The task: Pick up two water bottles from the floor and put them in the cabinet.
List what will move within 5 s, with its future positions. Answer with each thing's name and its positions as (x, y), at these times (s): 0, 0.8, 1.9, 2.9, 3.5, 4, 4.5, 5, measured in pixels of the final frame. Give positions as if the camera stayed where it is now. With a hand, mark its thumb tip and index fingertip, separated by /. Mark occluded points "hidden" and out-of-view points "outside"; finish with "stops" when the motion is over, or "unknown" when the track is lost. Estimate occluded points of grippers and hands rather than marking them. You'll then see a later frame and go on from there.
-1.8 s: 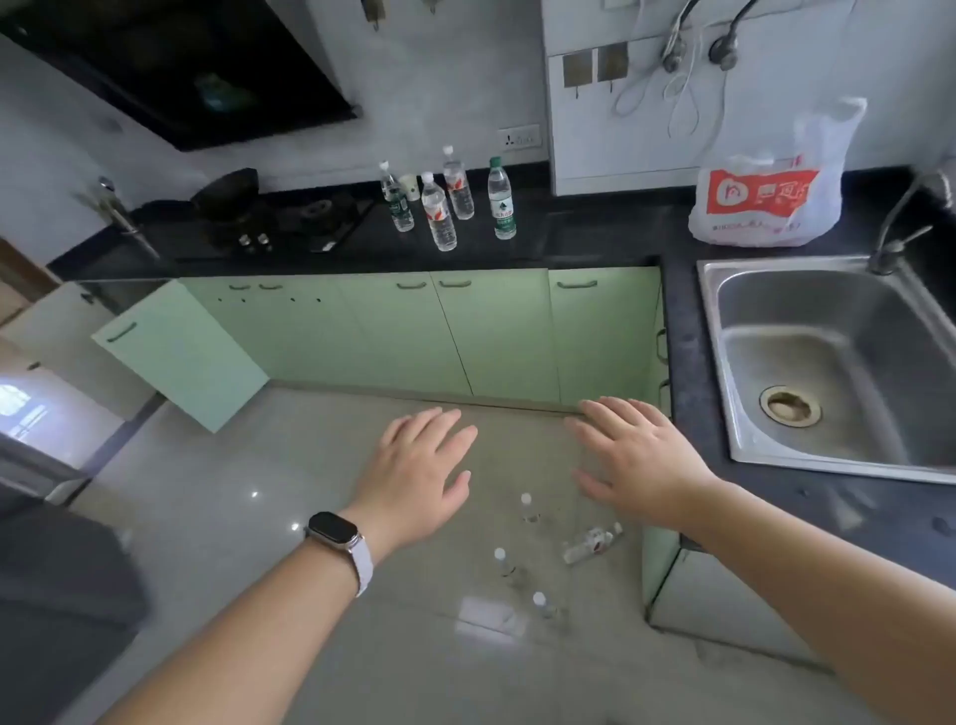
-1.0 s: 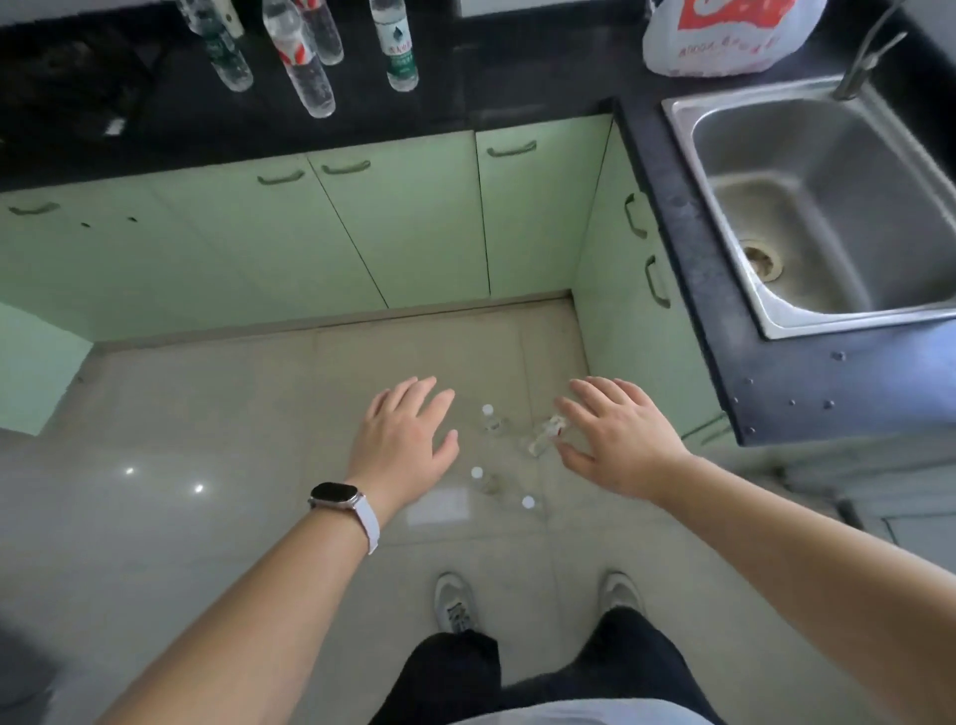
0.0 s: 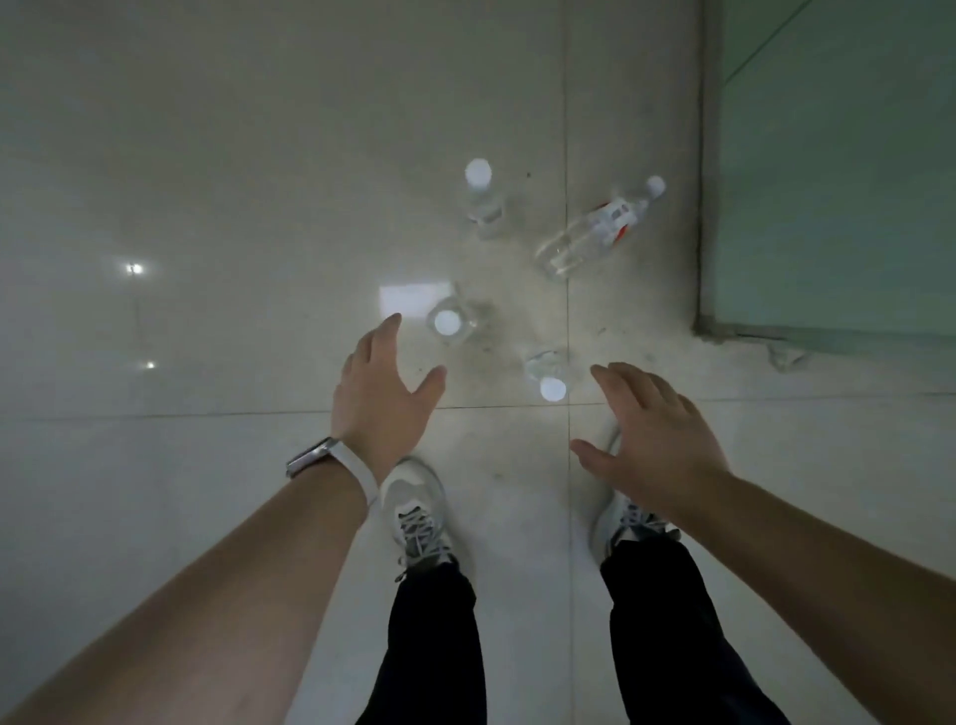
clear water bottle with white cap and red label: (453, 320) (453, 319) (71, 433) hidden hidden hidden hidden hidden
clear water bottle with white cap and red label: (550, 377) (548, 374) (474, 364) hidden hidden hidden hidden hidden
left hand: (438, 364)/(392, 311) (469, 337)/(440, 304) (118, 517)/outside unknown
right hand: (571, 434)/(595, 354) (534, 403)/(547, 346) (393, 556)/(481, 238) unknown

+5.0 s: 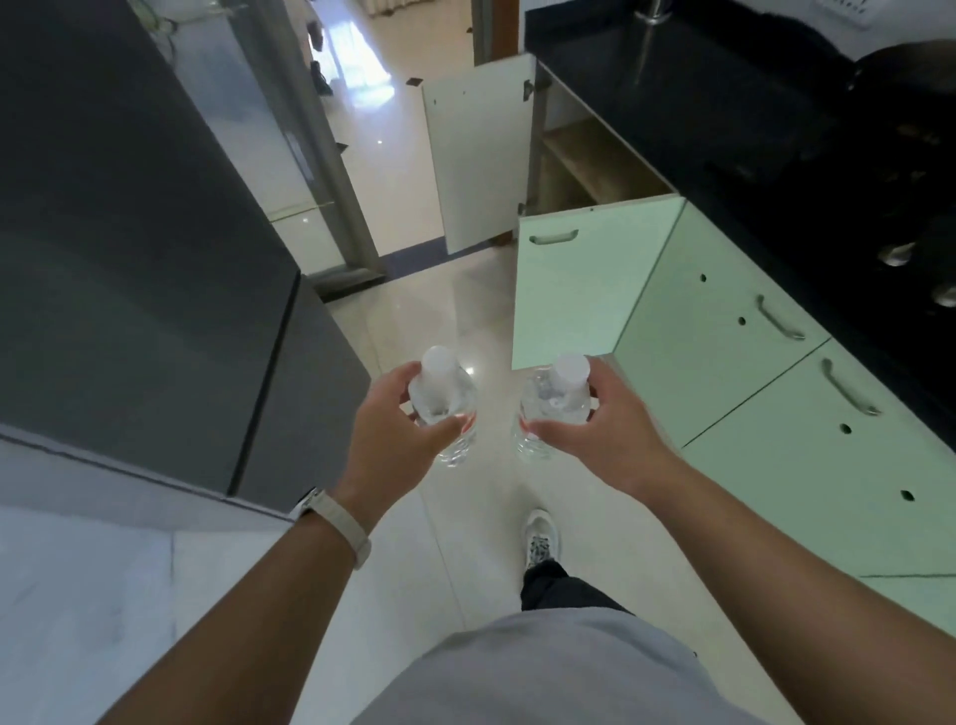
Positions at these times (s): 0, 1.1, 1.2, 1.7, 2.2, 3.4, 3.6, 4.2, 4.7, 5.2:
clear water bottle with white cap and red label: (444, 405) (433, 146) (419, 125) (421, 56) (476, 44) (553, 33) (553, 57) (565, 151) (577, 148) (591, 142)
clear water bottle with white cap and red label: (554, 404) (506, 111) (493, 93) (489, 53) (531, 33) (577, 41) (575, 79) (580, 172) (588, 163) (605, 156)
left hand: (471, 419)/(433, 368) (449, 185)/(435, 153) (436, 164)/(426, 133) (438, 98)/(438, 80) (478, 88)/(480, 69) (549, 77)/(560, 66) (549, 103)/(558, 85) (569, 172)/(581, 163) (586, 158)/(596, 140) (602, 148)/(612, 131)
right hand: (527, 427)/(551, 373) (502, 158)/(526, 127) (493, 137)/(523, 111) (491, 98)/(522, 77) (523, 79)/(549, 62) (568, 77)/(593, 78) (568, 107)/(592, 113) (578, 191)/(603, 189) (593, 175)/(616, 170) (613, 159)/(638, 155)

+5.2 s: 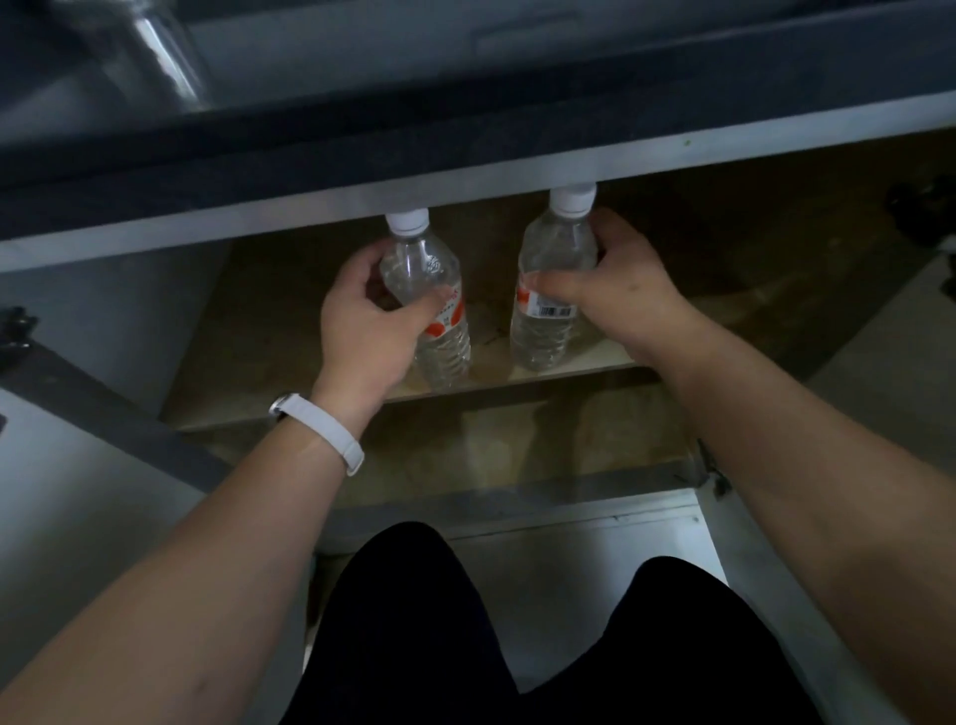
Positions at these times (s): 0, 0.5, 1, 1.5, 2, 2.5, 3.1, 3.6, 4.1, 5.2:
clear water bottle with white cap and red label: (427, 299) (430, 298) (425, 282) (420, 238) (424, 236) (436, 240) hidden hidden hidden hidden
clear water bottle with white cap and red label: (551, 280) (518, 280) (513, 267) (494, 222) (495, 221) (505, 225) hidden hidden hidden hidden
left hand: (445, 287)/(403, 238) (455, 339)/(405, 289) (456, 331)/(417, 298) (448, 278)/(405, 248) (454, 283)/(421, 249) (512, 390)/(501, 346) outside/(868, 113) unknown
right hand: (524, 276)/(553, 215) (511, 331)/(547, 279) (496, 319)/(524, 276) (478, 265)/(511, 228) (491, 273)/(504, 233) (580, 379)/(582, 348) unknown

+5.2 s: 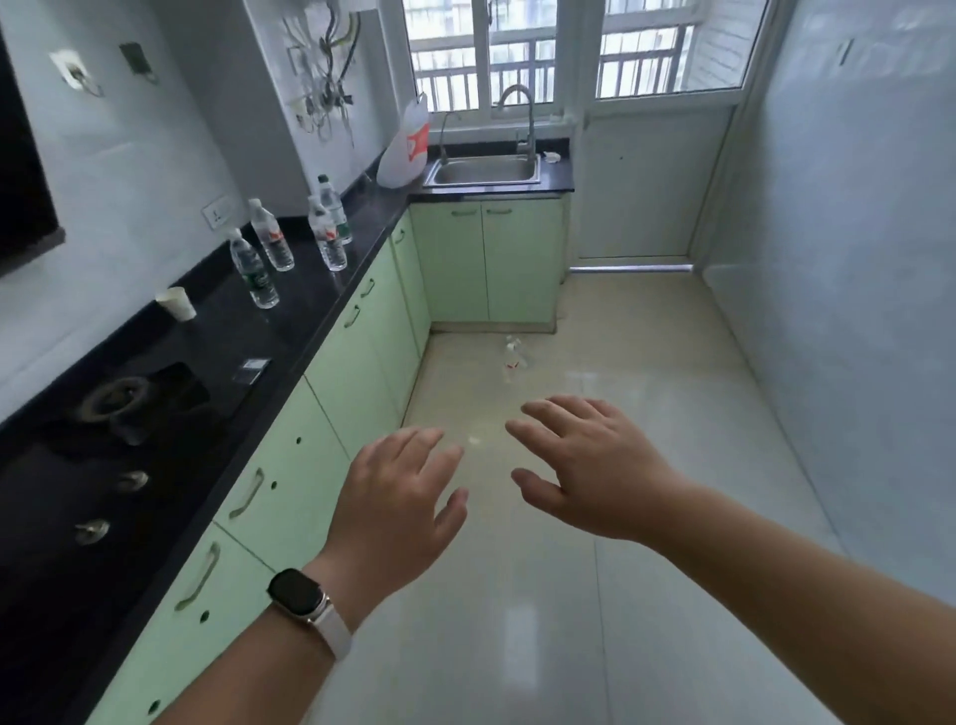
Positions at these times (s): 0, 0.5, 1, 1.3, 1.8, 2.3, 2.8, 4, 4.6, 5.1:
left hand: (456, 487)/(447, 451) (481, 364)/(479, 344) (457, 281)/(460, 269) (473, 265)/(475, 257) (541, 220)/(535, 214) (545, 211)/(540, 208) (529, 201)/(526, 199) (523, 240)/(515, 243) (522, 337)/(508, 339) (521, 360)/(504, 364)
right hand: (522, 472)/(523, 433) (530, 354)/(541, 337) (496, 271)/(512, 262) (512, 257)/(524, 251) (579, 214)/(582, 213) (579, 200)/(578, 199) (551, 189)/(551, 189) (537, 234)/(534, 239) (532, 318)/(526, 320) (529, 353)/(525, 341)

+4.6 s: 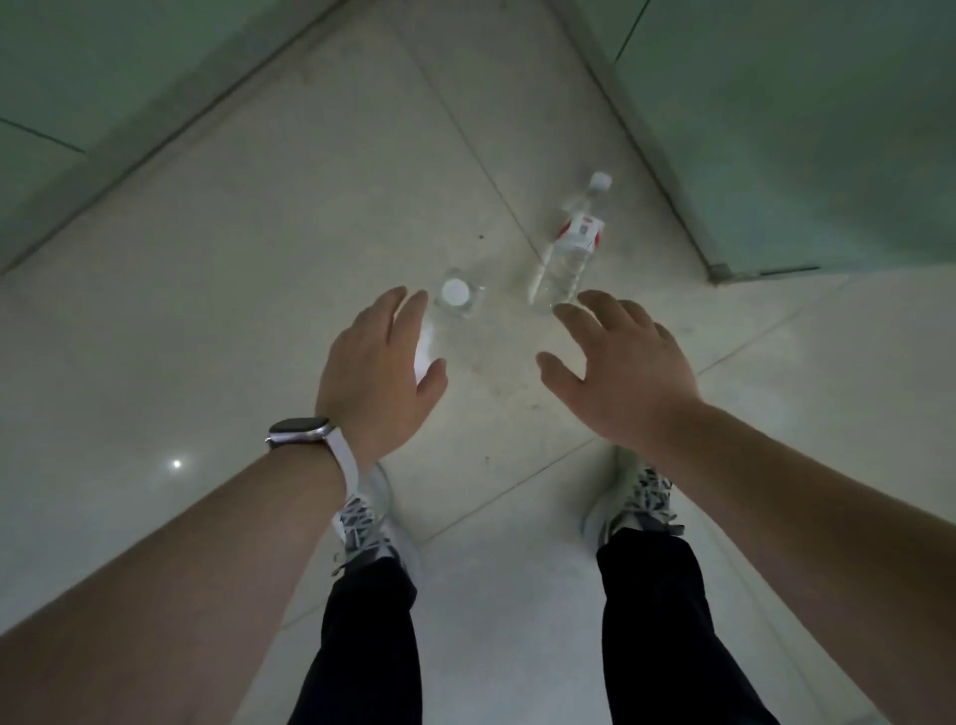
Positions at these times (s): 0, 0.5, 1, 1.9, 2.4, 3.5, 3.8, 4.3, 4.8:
clear water bottle with white cap and red label: (459, 294) (459, 294) (458, 297) (400, 244) hidden hidden hidden hidden hidden
clear water bottle with white cap and red label: (571, 244) (571, 244) (575, 239) (606, 177) hidden hidden hidden hidden hidden
left hand: (434, 361)/(411, 301) (474, 322)/(432, 280) (483, 310)/(442, 281) (449, 287)/(394, 225) unknown
right hand: (542, 349)/(558, 298) (537, 309)/(578, 262) (543, 259)/(593, 244) (572, 251)/(626, 190) unknown

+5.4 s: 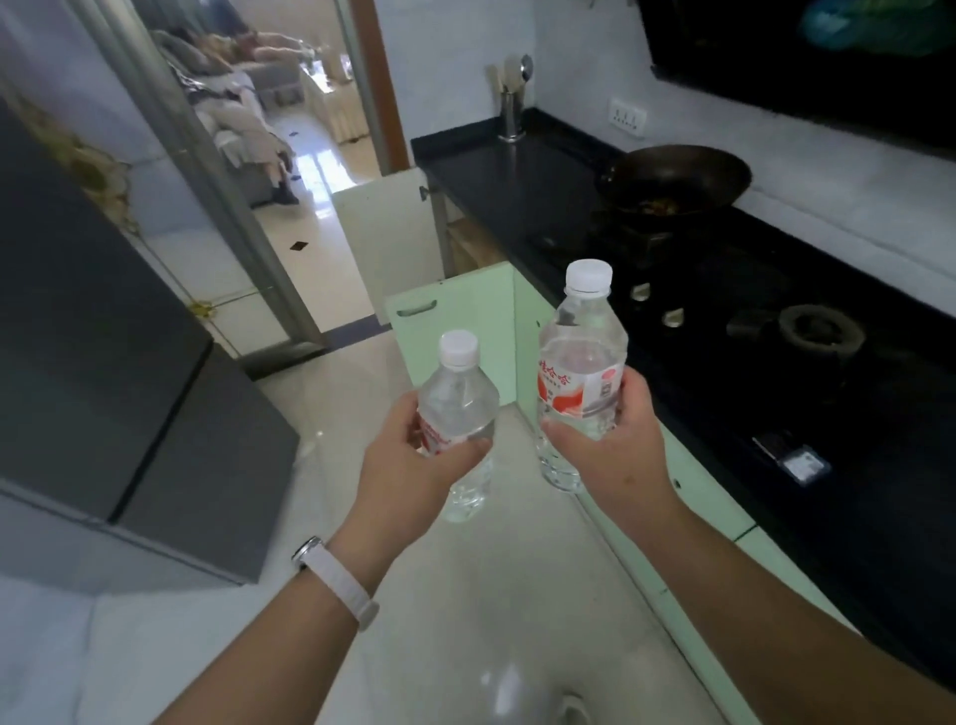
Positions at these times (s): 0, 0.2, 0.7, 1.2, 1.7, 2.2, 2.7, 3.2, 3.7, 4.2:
clear water bottle with white cap and red label: (457, 425) (402, 397) (255, 321) (226, 276) (287, 204) (339, 170) (340, 168) (341, 163) (361, 170) (379, 179)
clear water bottle with white cap and red label: (580, 375) (521, 347) (351, 287) (307, 246) (353, 189) (401, 168) (384, 165) (374, 164) (389, 168) (412, 191)
left hand: (485, 445)/(454, 399) (428, 414)/(398, 385) (274, 325)/(253, 305) (244, 282)/(223, 264) (299, 208)/(288, 195) (348, 174)/(343, 164) (345, 172)/(344, 164) (342, 164)/(346, 161) (363, 173)/(365, 168) (381, 182)/(381, 179)
right hand: (544, 424)/(585, 372) (489, 393)/(523, 341) (334, 322)/(358, 284) (290, 272)/(313, 244) (335, 205)/(358, 188) (384, 183)/(405, 167) (368, 176)/(387, 168) (359, 171)/(378, 166) (374, 175)/(393, 171) (399, 199)/(414, 191)

